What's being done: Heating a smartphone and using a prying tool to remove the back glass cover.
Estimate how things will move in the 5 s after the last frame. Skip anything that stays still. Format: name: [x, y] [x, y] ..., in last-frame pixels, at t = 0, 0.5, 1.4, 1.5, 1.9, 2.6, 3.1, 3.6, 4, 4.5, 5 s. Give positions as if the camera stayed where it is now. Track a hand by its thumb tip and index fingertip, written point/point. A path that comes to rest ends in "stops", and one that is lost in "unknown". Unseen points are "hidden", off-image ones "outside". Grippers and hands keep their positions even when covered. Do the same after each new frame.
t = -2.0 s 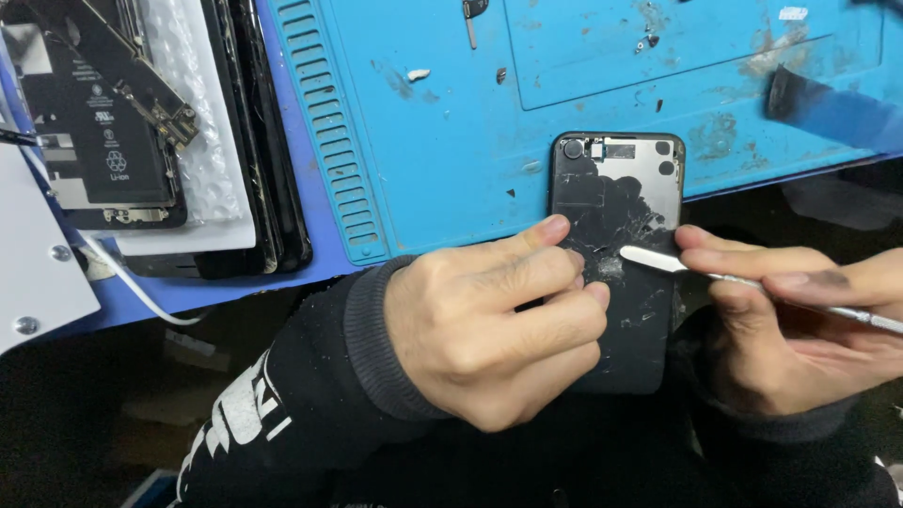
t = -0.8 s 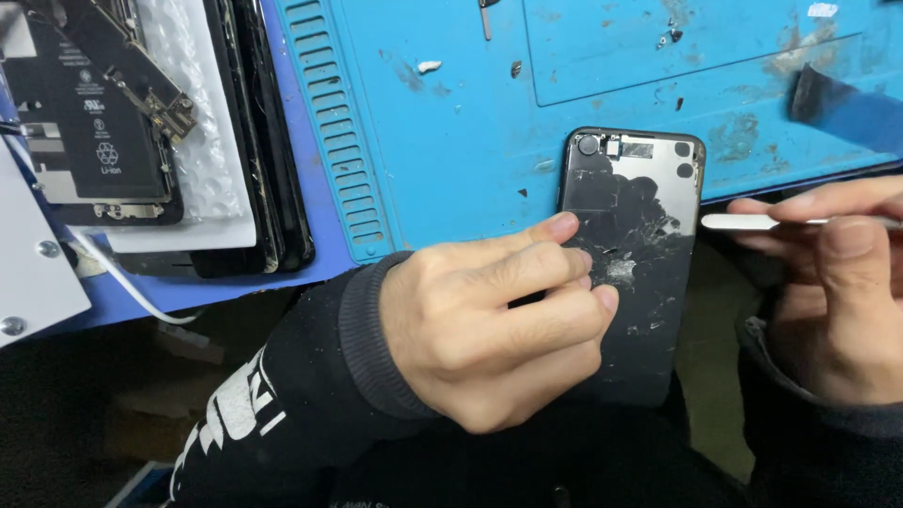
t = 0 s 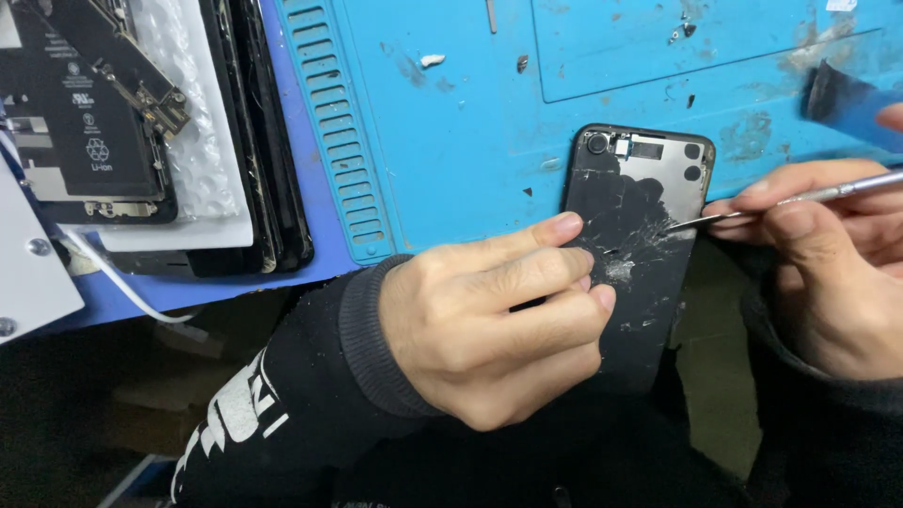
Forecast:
black smartphone with cracked back glass: [624, 262] [622, 267] [622, 259] [619, 260] [622, 264] [627, 267] [635, 276] [627, 276] [630, 267] [632, 271] [637, 275]
flat metal prying tool: [832, 192] [826, 178] [824, 157] [821, 158] [838, 174] [814, 320] [784, 349] [821, 332] [794, 346] [761, 318] [827, 326]
left hand: [571, 320]/[585, 308] [567, 333]/[583, 315] [567, 329]/[576, 316] [566, 326]/[578, 313] [567, 328]/[579, 314] [566, 333]/[597, 305] [574, 343]/[598, 315] [585, 342]/[587, 328] [587, 343]/[589, 328] [587, 345]/[588, 323] [599, 341]/[593, 333]
right hand: [793, 195]/[829, 147] [784, 193]/[772, 164] [794, 169]/[759, 172] [791, 169]/[761, 171] [810, 192]/[778, 201] [813, 318]/[729, 271] [781, 339]/[738, 277] [828, 327]/[754, 270] [780, 342]/[729, 273] [749, 322]/[735, 250] [817, 325]/[765, 261]

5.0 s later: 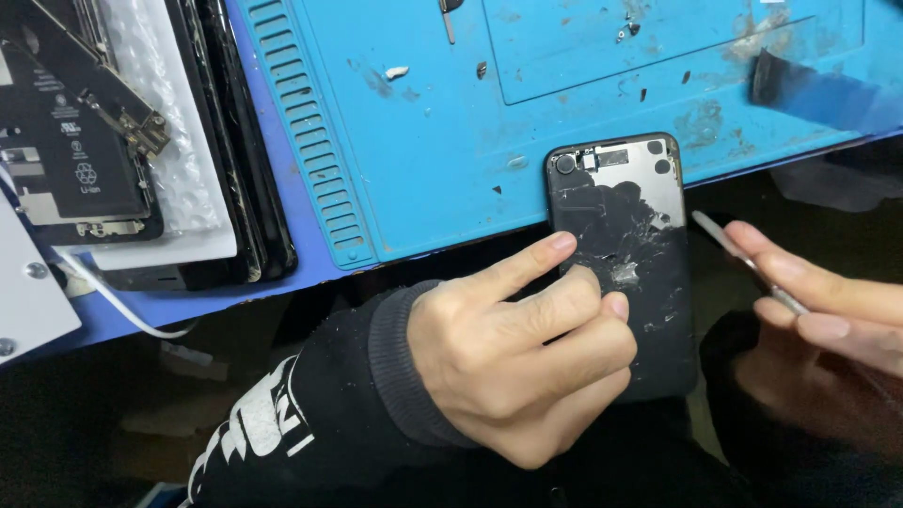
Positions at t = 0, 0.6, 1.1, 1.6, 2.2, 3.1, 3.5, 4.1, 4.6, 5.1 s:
black smartphone with cracked back glass: [622, 270] [618, 279] [620, 279] [614, 277] [625, 278] [613, 273] [588, 281] [590, 273] [614, 248] [606, 267]
flat metal prying tool: [811, 317] [817, 305] [753, 351] [794, 326] [720, 348] [734, 349] [754, 319] [797, 255] [747, 243] [732, 246]
left hand: [590, 335]/[583, 328] [579, 342]/[569, 330] [578, 344]/[572, 335] [568, 354]/[574, 336] [584, 351]/[574, 347] [571, 359]/[564, 343] [540, 347]/[570, 316] [544, 295]/[561, 302] [516, 278]/[541, 243] [551, 270]/[581, 230]
right hand: [802, 317]/[749, 257] [805, 309]/[737, 271] [747, 355]/[701, 274] [788, 322]/[727, 267] [692, 334]/[716, 292] [757, 339]/[735, 277] [870, 227]/[856, 220] [700, 256]/[696, 246] [667, 276]/[652, 271] [672, 286]/[647, 278]

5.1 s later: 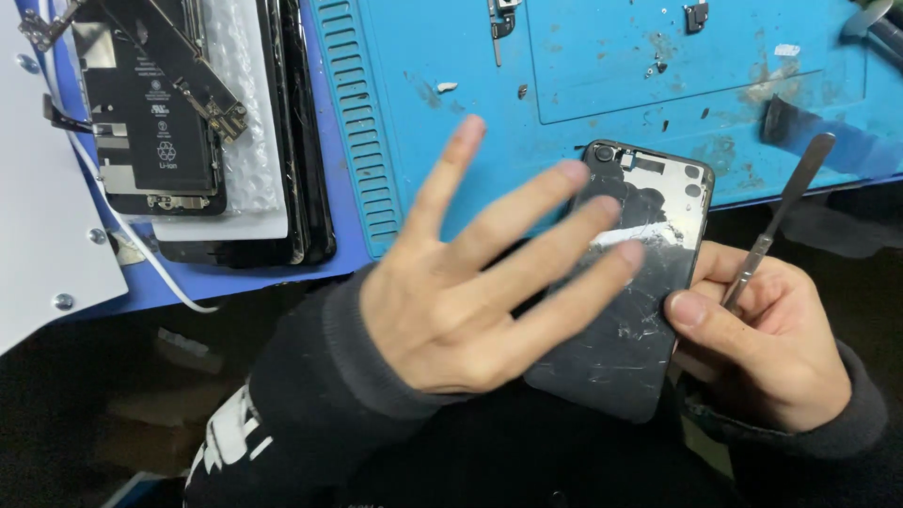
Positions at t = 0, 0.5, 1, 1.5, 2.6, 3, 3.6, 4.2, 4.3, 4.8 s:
black smartphone with cracked back glass: [621, 279] [616, 289] [621, 279] [610, 289] [616, 306] stops
flat metal prying tool: [749, 267] [737, 280] [722, 296] [874, 321] [823, 363] [808, 372] [815, 360] [822, 347] [824, 350] [819, 342]
left hand: [571, 279]/[604, 242] [521, 266]/[537, 226] [578, 294]/[594, 268] [583, 285]/[577, 278] [574, 300]/[565, 303] [577, 308]/[574, 309] [567, 313]/[581, 303] [577, 312]/[582, 304] [585, 312]/[579, 310] [580, 320]/[577, 312]
right hand: [686, 303]/[661, 293] [676, 318]/[646, 297] [684, 307]/[656, 292] [894, 324]/[862, 310] [789, 350]/[722, 317] [771, 331]/[719, 330] [760, 318]/[748, 290] [780, 339]/[731, 318] [753, 319]/[701, 319] [748, 343]/[712, 311]

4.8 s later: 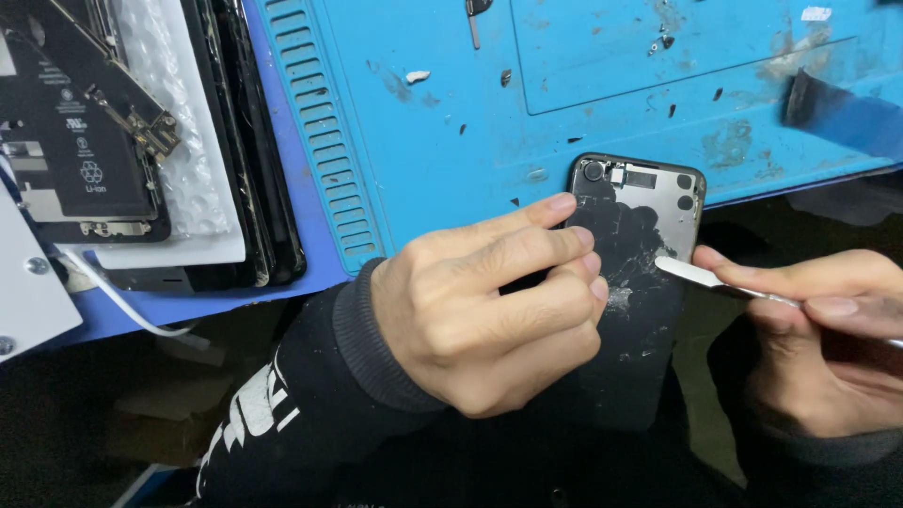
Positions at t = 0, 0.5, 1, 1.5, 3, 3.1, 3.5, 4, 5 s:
flat metal prying tool: [824, 312] [821, 335] [824, 322] [825, 285] hidden hidden [770, 347] [816, 322] [822, 320]
left hand: [584, 305]/[580, 296] [579, 305]/[578, 298] [570, 303]/[581, 292] [569, 304]/[554, 304] [572, 300]/[557, 302] [573, 298]/[560, 302] stops
right hand: [752, 316]/[714, 285] [807, 322]/[707, 299] [759, 311]/[711, 312] [752, 273]/[713, 256] unknown

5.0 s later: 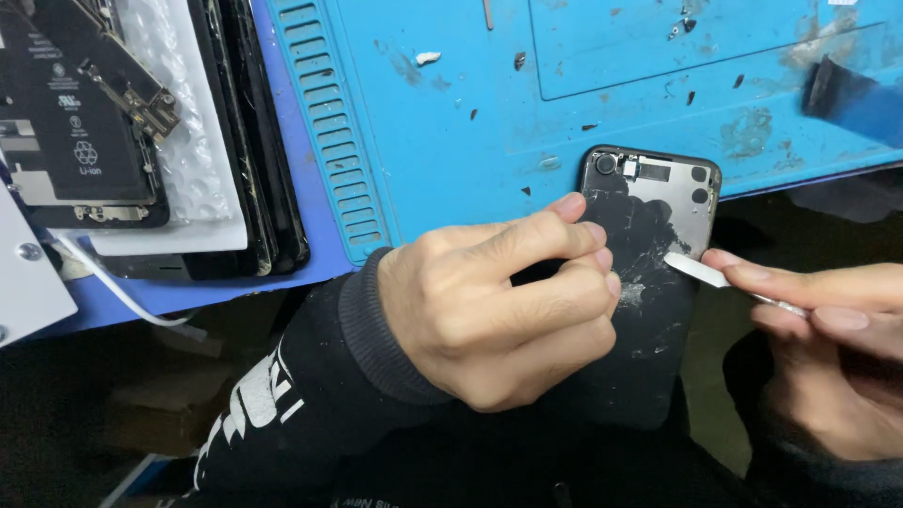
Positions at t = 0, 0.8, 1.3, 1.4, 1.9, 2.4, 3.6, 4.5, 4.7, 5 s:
flat metal prying tool: [834, 323] [790, 340] [810, 325] [809, 327] [798, 342] [827, 333] [808, 344] [868, 320] [856, 315] [835, 306]
left hand: [576, 306]/[575, 299] [574, 297]/[579, 299] [579, 294]/[580, 302] [581, 294]/[580, 303] [575, 302]/[580, 304] [568, 296]/[572, 297] [571, 297]/[562, 304] [580, 291]/[574, 299] [575, 283]/[581, 295] [583, 267]/[608, 277]
right hand: [865, 277]/[830, 254] [772, 318]/[713, 288] [789, 307]/[734, 282] [787, 310]/[733, 284] [759, 311]/[736, 267] [768, 301]/[764, 305] [788, 321]/[701, 298] [832, 314]/[770, 283] [855, 327]/[817, 278] [722, 265]/[717, 234]

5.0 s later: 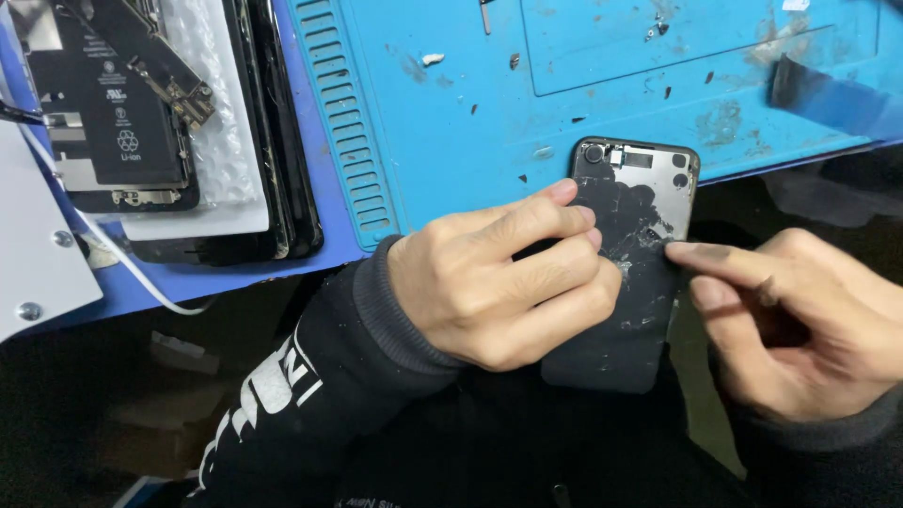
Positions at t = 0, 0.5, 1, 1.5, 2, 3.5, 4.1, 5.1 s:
black smartphone with cracked back glass: [618, 265] [623, 267] [628, 290] [624, 284] [615, 281] [623, 276] [616, 276] [614, 268]
flat metal prying tool: [823, 303] [771, 278] [831, 221] outside [890, 272] [787, 278] [804, 267] [835, 276]
left hand: [579, 257]/[601, 266] [575, 263]/[595, 264] [594, 291]/[599, 285] [587, 276]/[633, 269] [607, 266]/[644, 240] [565, 302]/[553, 295] [565, 302]/[550, 301] [561, 277]/[552, 278]
right hand: [713, 263]/[708, 232] [701, 261]/[698, 216] [722, 233]/[793, 223] outside/[844, 286] [884, 261]/[816, 263] [716, 239]/[776, 261] [742, 243]/[786, 260] [803, 265]/[789, 264]

